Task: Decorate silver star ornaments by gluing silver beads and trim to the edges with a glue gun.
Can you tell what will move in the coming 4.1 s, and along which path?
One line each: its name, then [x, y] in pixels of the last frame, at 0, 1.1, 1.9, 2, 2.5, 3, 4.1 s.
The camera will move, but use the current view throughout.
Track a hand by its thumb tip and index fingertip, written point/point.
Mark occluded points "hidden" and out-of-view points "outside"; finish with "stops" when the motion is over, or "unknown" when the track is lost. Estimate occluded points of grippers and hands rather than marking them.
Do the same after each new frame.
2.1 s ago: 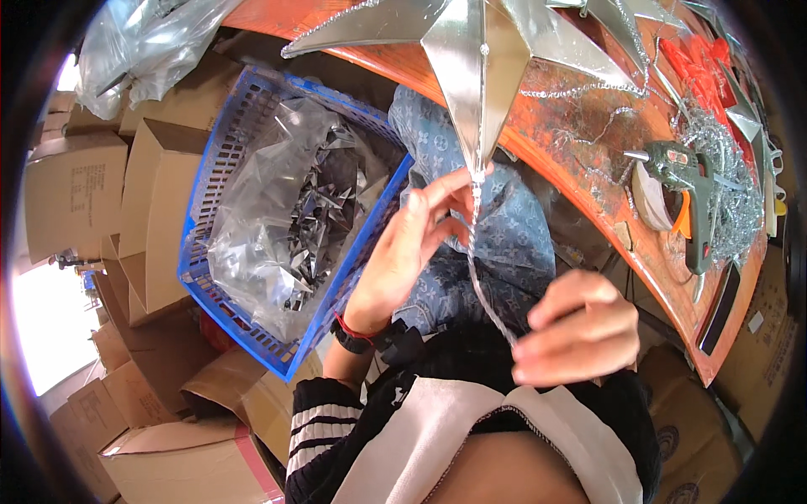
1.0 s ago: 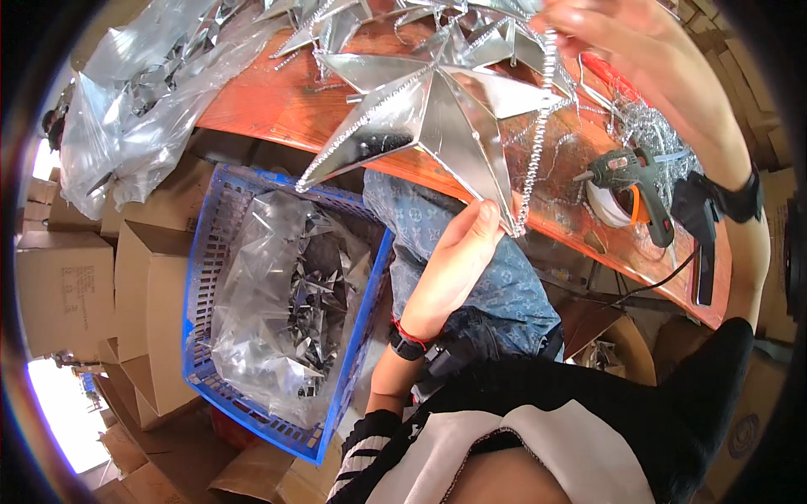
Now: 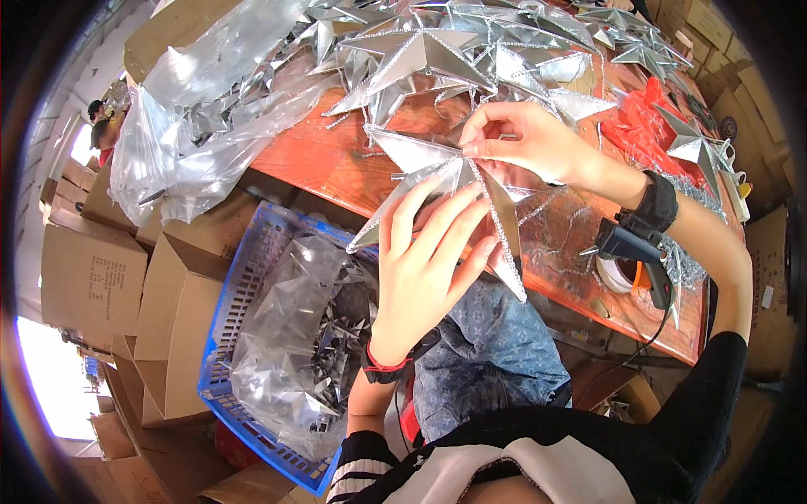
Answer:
silver bead strand: [499, 227] [500, 225] [505, 223] [498, 221] [498, 221] [482, 222] [393, 194]
silver bead strand: [540, 208] [540, 208] [540, 208] [540, 208] [540, 208] [533, 208] [455, 271]
left hand: [485, 242]/[478, 207] [490, 223]/[479, 184] [485, 215]/[482, 183] [466, 218]/[462, 184] [492, 289]/[454, 261] [510, 247]/[443, 231] [374, 240]/[392, 214]
right hand: [471, 149]/[470, 152] [483, 149]/[477, 148] [500, 122]/[487, 126] [522, 94]/[512, 99] [667, 351]/[654, 356] [515, 391]/[514, 395] [507, 388]/[510, 379]

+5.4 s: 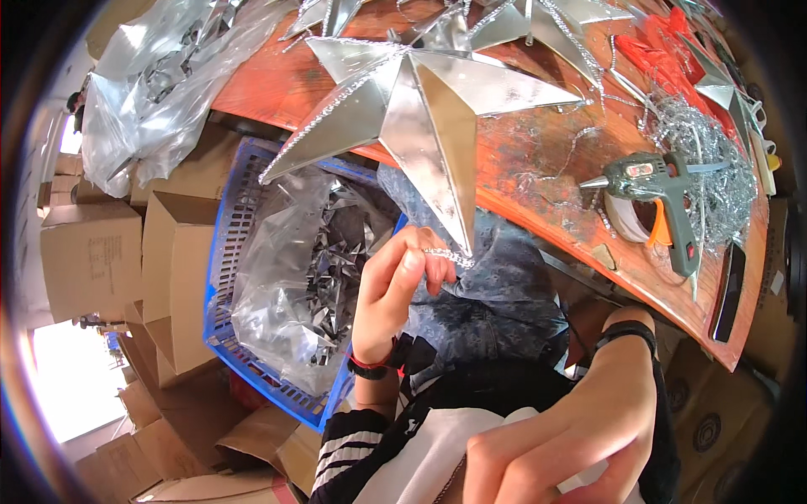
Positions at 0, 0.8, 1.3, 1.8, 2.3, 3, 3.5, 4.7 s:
silver bead strand: [448, 256] [467, 262] [468, 270] stops
left hand: [417, 255]/[434, 273] [470, 299]/[464, 266] [340, 252]/[359, 240] [435, 323]/[429, 290] [561, 303]/[563, 282] [543, 278]/[542, 275] [549, 274]/[538, 262] [445, 278]/[440, 268]
right hand: outside [589, 497]/outside [603, 255]/[610, 230] [661, 287]/[631, 278] [608, 290]/[560, 298] [605, 283]/[557, 279] [598, 291]/[554, 268] [615, 293]/[569, 297]

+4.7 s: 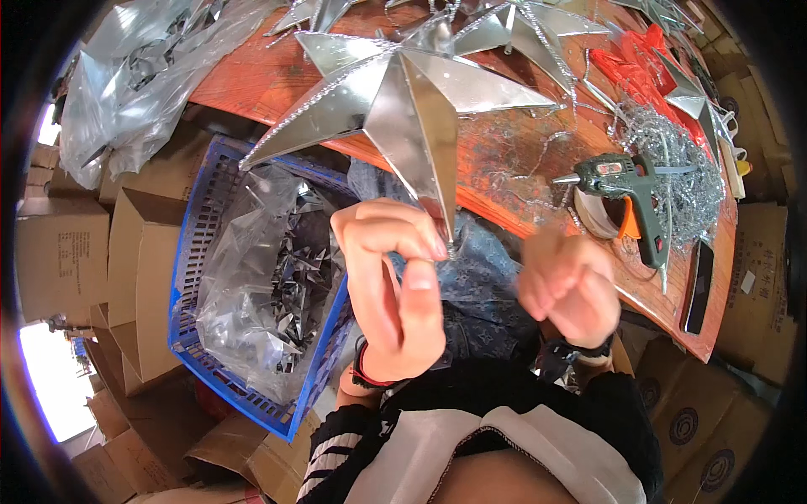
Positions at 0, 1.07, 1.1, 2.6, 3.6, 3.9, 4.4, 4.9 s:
green glue gun with orange trigger: [624, 180] [684, 200] [680, 195] [622, 234] [612, 244] [611, 244] [613, 170] [586, 140]
left hand: [432, 260]/[425, 253] [321, 207]/[333, 209] [326, 205]/[336, 206] [363, 228]/[336, 215] [376, 231]/[348, 215] [373, 228]/[351, 212] [376, 230]/[354, 218] [377, 231]/[358, 219]
right hand: [592, 278]/[548, 283] [694, 244]/[700, 211] [689, 248]/[695, 211] [613, 266]/[608, 243] [608, 272]/[612, 243] [598, 283]/[613, 231] [610, 221]/[616, 181] [601, 187]/[599, 163]

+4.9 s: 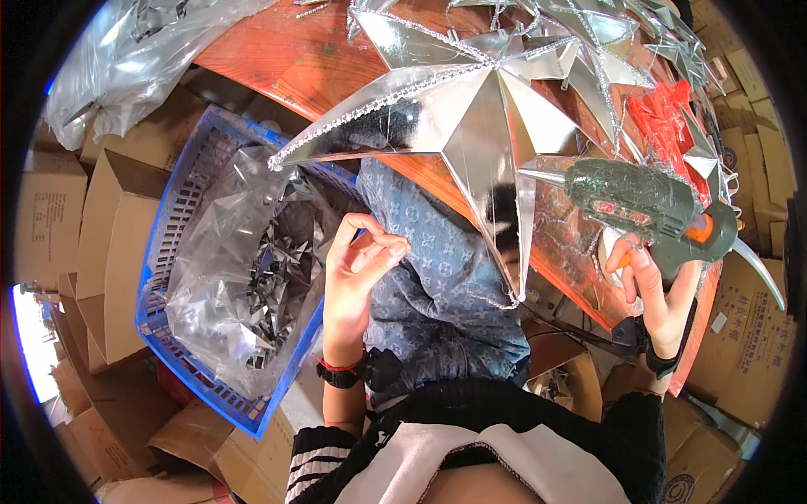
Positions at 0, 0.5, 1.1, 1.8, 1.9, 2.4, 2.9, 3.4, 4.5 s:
silver bead strand: [499, 305] [499, 305] [499, 305] [499, 305] [499, 305] [499, 305] [499, 305] [498, 299] [462, 287]
green glue gun with orange trigger: [637, 205] [645, 208] [634, 96] [630, 104] [631, 106] [633, 121] [661, 180] [650, 235] [663, 257]
left hand: [398, 250]/[378, 234] [399, 250]/[381, 237] [415, 260]/[401, 247] [412, 260]/[400, 248] [413, 259]/[402, 248] [411, 259]/[401, 247] [417, 261]/[415, 253] [507, 337]/[508, 291] [484, 311]/[501, 309]
right hand: [637, 249]/[637, 223] [650, 246]/[643, 230] [636, 148]/[635, 142] [632, 157]/[633, 157] [630, 162]/[633, 160] [633, 181]/[633, 177] [658, 238]/[656, 222] [657, 261]/[657, 260] [504, 352]/[503, 341]

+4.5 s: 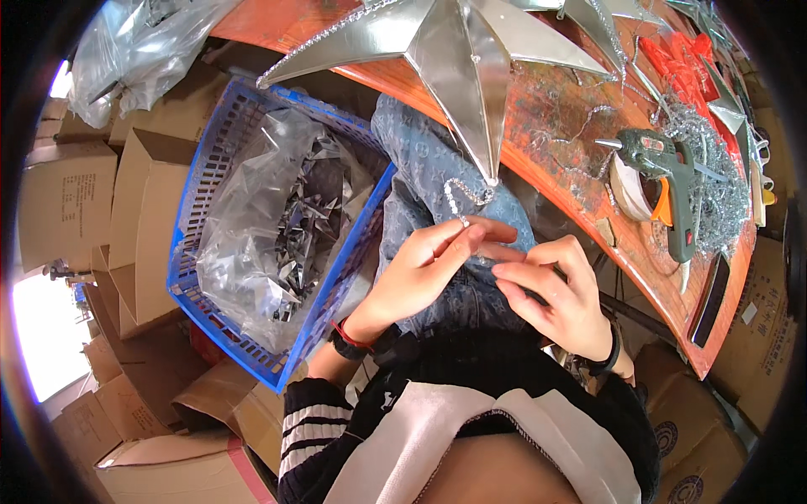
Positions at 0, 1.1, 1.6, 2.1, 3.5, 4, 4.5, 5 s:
large silver star ornament: [454, 19] outside outside [456, 5] outside outside outside outside
silver bead strand: [330, 30] [364, 24] [348, 30] [323, 49] stops
silver bead strand: [454, 202] [649, 228] [491, 61] [488, 71] [494, 95] [493, 95] outside outside
left hand: [482, 233]/[505, 237] [473, 119]/[539, 148] [468, 128]/[531, 144] [460, 150]/[435, 154] [475, 89]/[473, 37] [467, 82]/[476, 39] [425, 115]/[437, 91] [411, 175]/[402, 156]
right hand: [509, 285]/[502, 266] [783, 311]/[782, 287] outside outside outside outside unknown

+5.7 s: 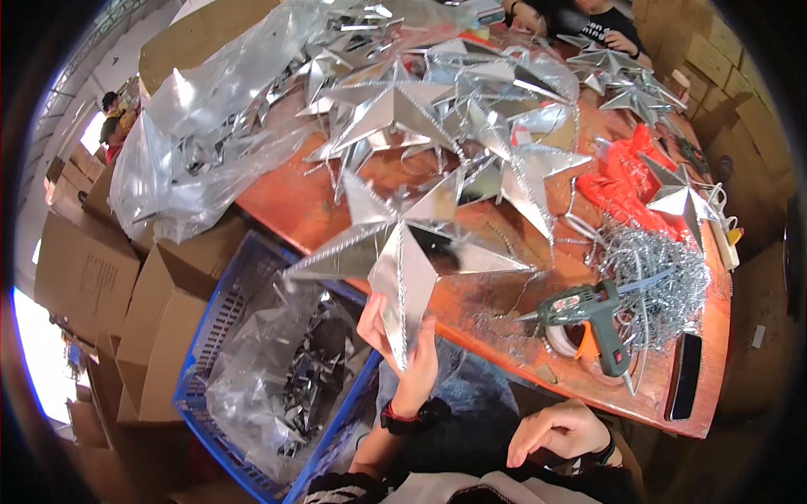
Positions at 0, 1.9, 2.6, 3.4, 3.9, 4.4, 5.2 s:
silver bead strand: [338, 246] [364, 201] stops
silver bead strand: [401, 283] [346, 260] stops
green glue gun with orange trigger: [585, 309] [585, 309] [585, 309] [585, 309] [585, 309] [585, 309] [595, 362]
left hand: [426, 317]/[384, 294] outside/[54, 390] [400, 425]/[352, 341] outside outside outside [436, 392]/[429, 362]
right hand: [526, 444]/[522, 448] [626, 484]/[659, 462] [632, 425]/[646, 405] outside outside [639, 337]/[642, 315] [591, 406]/[609, 369]

